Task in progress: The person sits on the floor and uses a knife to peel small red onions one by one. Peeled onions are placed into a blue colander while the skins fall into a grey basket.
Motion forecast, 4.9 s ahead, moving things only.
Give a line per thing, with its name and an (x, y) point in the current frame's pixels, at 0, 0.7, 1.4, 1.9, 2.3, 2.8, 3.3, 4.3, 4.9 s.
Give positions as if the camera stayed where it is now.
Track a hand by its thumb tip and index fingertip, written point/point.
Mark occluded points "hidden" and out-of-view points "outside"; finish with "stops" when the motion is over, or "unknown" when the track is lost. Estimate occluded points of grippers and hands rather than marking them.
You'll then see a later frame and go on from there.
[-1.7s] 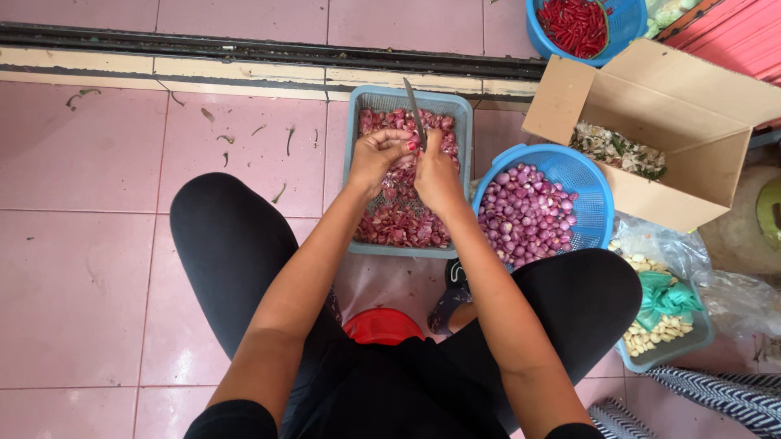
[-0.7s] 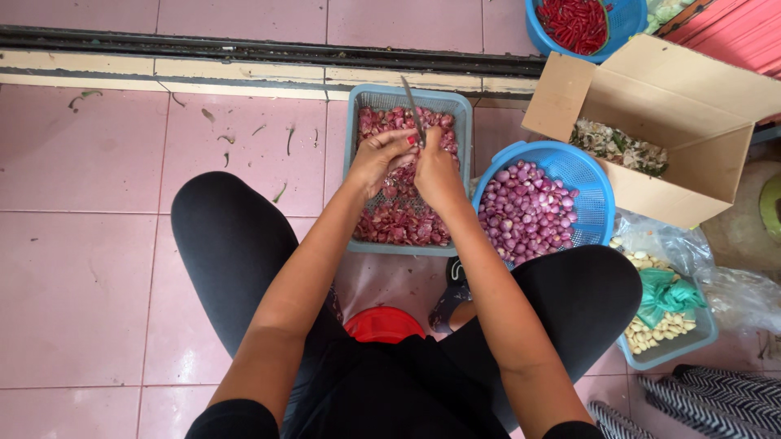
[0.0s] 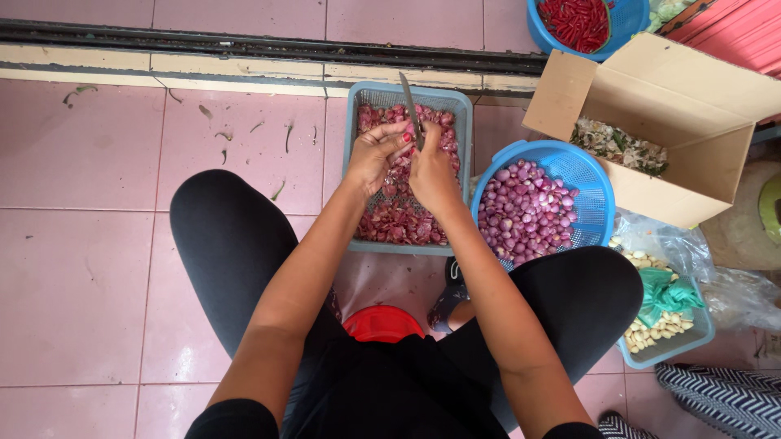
kitchen knife: (412, 112) (422, 111) (420, 112) (411, 115) (413, 116) (421, 117) (439, 107) (439, 108) (419, 135)
right hand: (415, 152)/(426, 124) (421, 152)/(431, 129) (423, 150)/(435, 127) (422, 156)/(429, 127) (425, 156)/(428, 129) (424, 160)/(430, 132) (425, 144)/(435, 131) (431, 141)/(438, 137) (424, 169)/(429, 143)

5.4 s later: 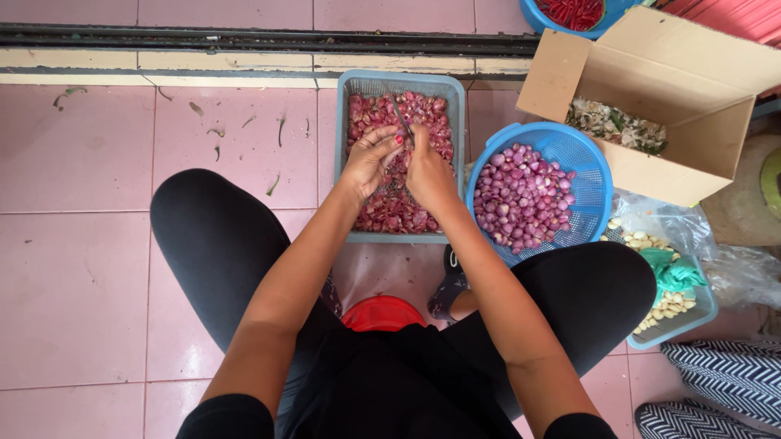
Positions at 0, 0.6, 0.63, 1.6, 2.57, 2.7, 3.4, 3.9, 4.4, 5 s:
kitchen knife: (404, 124) (406, 124) (406, 124) (411, 125) (422, 116) (421, 115) (433, 116) (410, 124) (408, 117) (403, 126)
left hand: (396, 138)/(395, 128) (396, 138)/(397, 129) (397, 138)/(398, 129) (397, 140)/(399, 127) (401, 148)/(396, 129) (405, 151)/(401, 132) (396, 141)/(403, 126) stops
right hand: (411, 155)/(415, 125) (415, 153)/(415, 128) (415, 153)/(416, 127) (416, 156)/(417, 127) (421, 149)/(428, 132) (419, 146)/(424, 132) (436, 147)/(437, 136) (415, 159)/(417, 128) (419, 158)/(421, 127) (409, 160)/(415, 131)

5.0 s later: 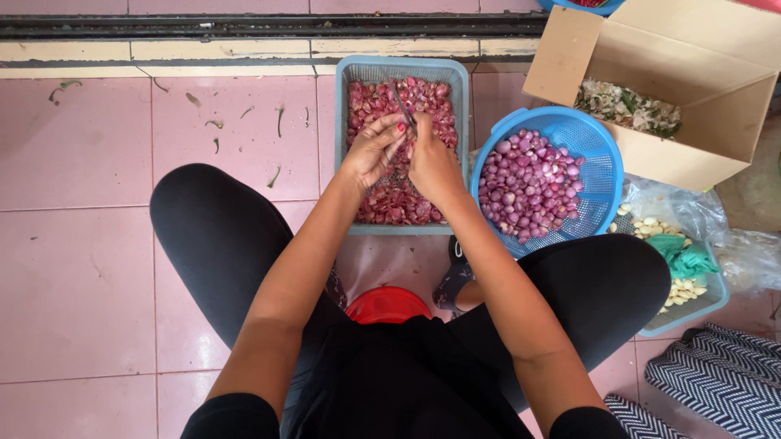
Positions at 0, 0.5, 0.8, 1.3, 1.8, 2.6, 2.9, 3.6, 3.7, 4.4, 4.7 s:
kitchen knife: (405, 112) (404, 112) (406, 110) (411, 109) (413, 110) (418, 102) (415, 102) (528, 129) (520, 132) (500, 132) (435, 125)
left hand: (398, 126)/(401, 118) (400, 128)/(400, 119) (398, 128)/(402, 120) (399, 126)/(406, 119) (400, 125)/(406, 114) (400, 123)/(406, 112) (408, 129)/(412, 121) (442, 190)/(452, 180) (443, 200)/(450, 188) (423, 179)/(427, 178) (413, 153)/(420, 137)
right hand: (413, 148)/(418, 118) (416, 148)/(419, 119) (417, 145)/(421, 116) (423, 144)/(423, 116) (421, 145)/(423, 113) (421, 136)/(431, 119) (424, 141)/(428, 116) (521, 158)/(526, 161) (516, 163)/(525, 166) (496, 161)/(504, 152) (437, 155)/(442, 143)

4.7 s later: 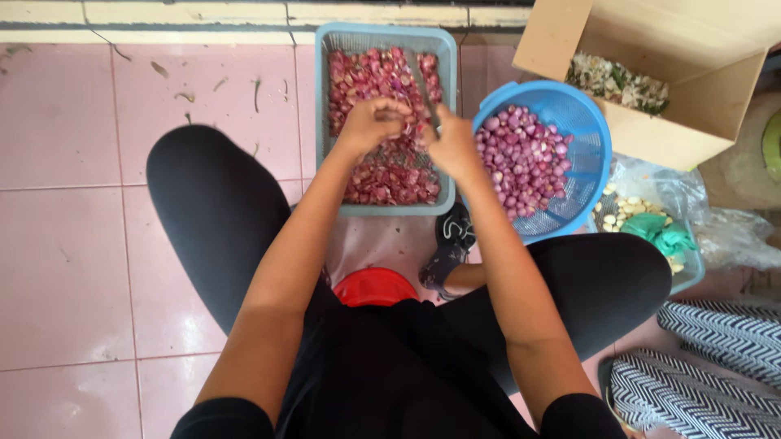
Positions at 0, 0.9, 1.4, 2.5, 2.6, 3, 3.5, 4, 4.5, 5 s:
kitchen knife: (425, 96) (408, 92) (391, 93) (395, 104) (393, 105) (402, 109) (420, 110) (450, 103) (455, 92) (377, 77)
small red onion: hidden hidden hidden hidden hidden hidden hidden hidden (417, 126) (376, 92)
left hand: (403, 126)/(409, 110) (386, 121)/(388, 106) (387, 120)/(386, 111) (388, 121)/(390, 118) (389, 127)/(390, 122) (385, 132)/(388, 118) (378, 151)/(379, 145) (429, 165)/(435, 164) (420, 129)/(422, 122) (370, 99)/(373, 86)
right hand: (426, 128)/(431, 116) (409, 122)/(409, 112) (400, 130)/(403, 107) (408, 136)/(414, 111) (406, 138)/(411, 114) (410, 138)/(417, 128) (421, 137)/(426, 138) (448, 132)/(450, 131) (447, 114)/(453, 102) (391, 118)/(391, 86)

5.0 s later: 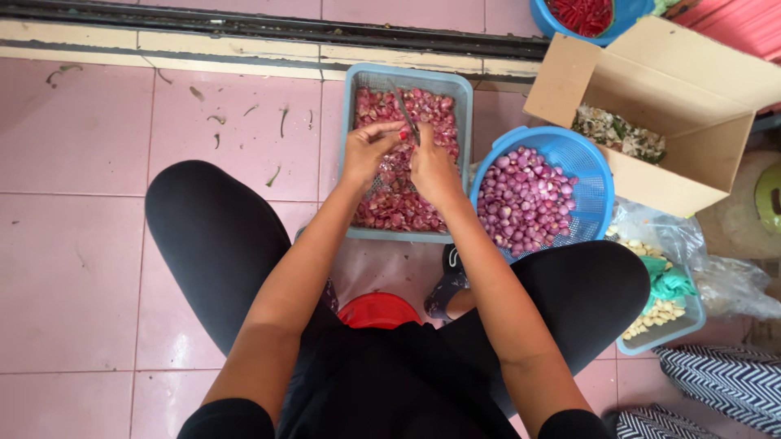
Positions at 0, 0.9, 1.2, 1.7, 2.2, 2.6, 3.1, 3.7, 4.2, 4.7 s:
kitchen knife: (408, 118) (404, 106) (400, 116) (421, 107) (415, 113) (409, 112) (412, 109) (416, 111) (434, 121) (417, 110)
right hand: (417, 154)/(420, 127) (414, 146)/(418, 125) (412, 148)/(411, 130) (426, 143)/(433, 125) (422, 144)/(428, 121) (414, 155)/(420, 126) (417, 148)/(423, 130) (419, 155)/(424, 130) (424, 155)/(441, 147) (417, 150)/(426, 119)

